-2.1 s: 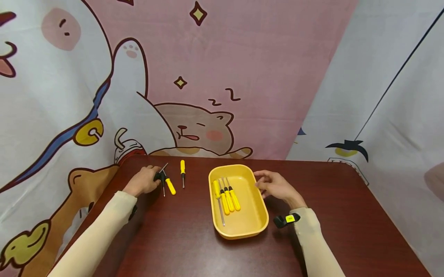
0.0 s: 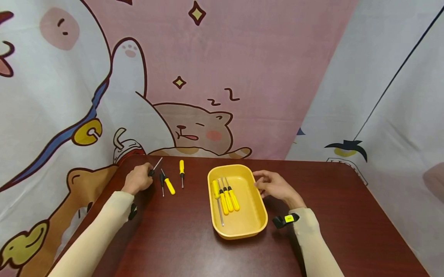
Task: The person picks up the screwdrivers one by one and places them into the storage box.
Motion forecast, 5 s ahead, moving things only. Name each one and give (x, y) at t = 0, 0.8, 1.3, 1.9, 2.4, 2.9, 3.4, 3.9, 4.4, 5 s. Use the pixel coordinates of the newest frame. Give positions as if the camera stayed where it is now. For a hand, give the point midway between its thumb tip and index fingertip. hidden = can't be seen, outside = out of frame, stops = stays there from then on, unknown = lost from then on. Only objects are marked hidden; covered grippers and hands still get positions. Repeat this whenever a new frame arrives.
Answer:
large black-handled screwdriver: (152, 171) (159, 170) (167, 170) (178, 171) (186, 172) (190, 173) (199, 176) (207, 179) (214, 181) (226, 184)
left hand: (156, 174) (163, 172) (170, 173) (182, 174) (188, 174) (193, 176) (201, 179) (208, 181) (216, 182) (228, 184)

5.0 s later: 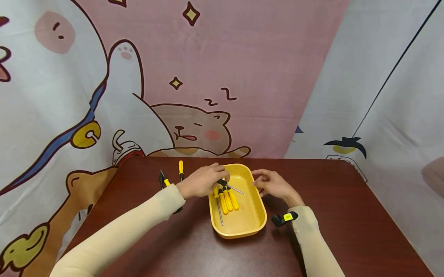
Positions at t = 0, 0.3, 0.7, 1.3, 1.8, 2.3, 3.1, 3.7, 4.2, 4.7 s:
large black-handled screwdriver: (225, 184) (228, 185) (234, 186) (238, 189) (238, 190) (237, 192) stops
left hand: (226, 184) (231, 184) (236, 186) (243, 190) (244, 192) (242, 192) (240, 193) (251, 190) (252, 185) (245, 175)

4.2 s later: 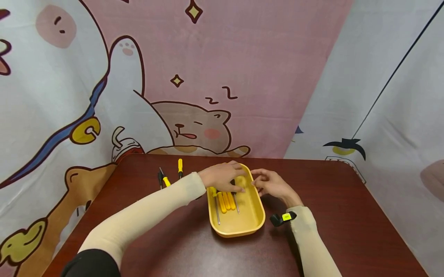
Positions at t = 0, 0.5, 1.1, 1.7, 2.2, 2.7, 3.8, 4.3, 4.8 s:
left hand: (252, 185) (244, 174) (226, 155) (209, 152) (190, 153) (175, 161) (164, 175) stops

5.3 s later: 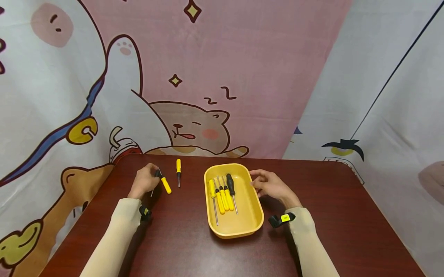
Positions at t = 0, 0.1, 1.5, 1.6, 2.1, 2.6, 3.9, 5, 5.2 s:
small black-handled screwdriver: (155, 177) (156, 177) (170, 174) (171, 175) (179, 175) (187, 174) (205, 178) (220, 186) (224, 188)
left hand: (161, 175) (162, 174) (176, 172) (178, 173) (185, 173) (193, 173) (211, 179) (226, 187) (230, 190)

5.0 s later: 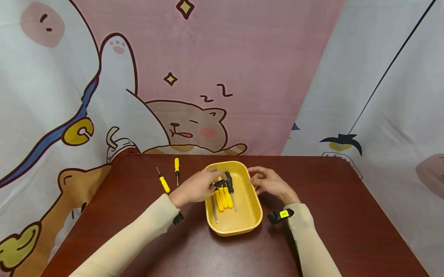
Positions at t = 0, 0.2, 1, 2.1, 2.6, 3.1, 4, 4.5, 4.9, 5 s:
small black-handled screwdriver: (218, 185) (222, 186) (236, 198) (240, 220) (245, 221) (245, 221) (236, 224) stops
left hand: (224, 185) (228, 188) (243, 201) (247, 222) (251, 224) (250, 224) (257, 213) (252, 194) (246, 181) (243, 176)

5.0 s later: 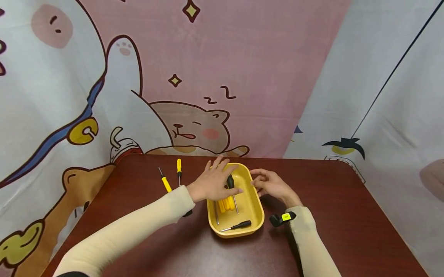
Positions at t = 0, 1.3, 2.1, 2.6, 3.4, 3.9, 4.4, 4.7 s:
left hand: (245, 177) (204, 153) (181, 155) (170, 161) (171, 179) (169, 182) (168, 181) (167, 178)

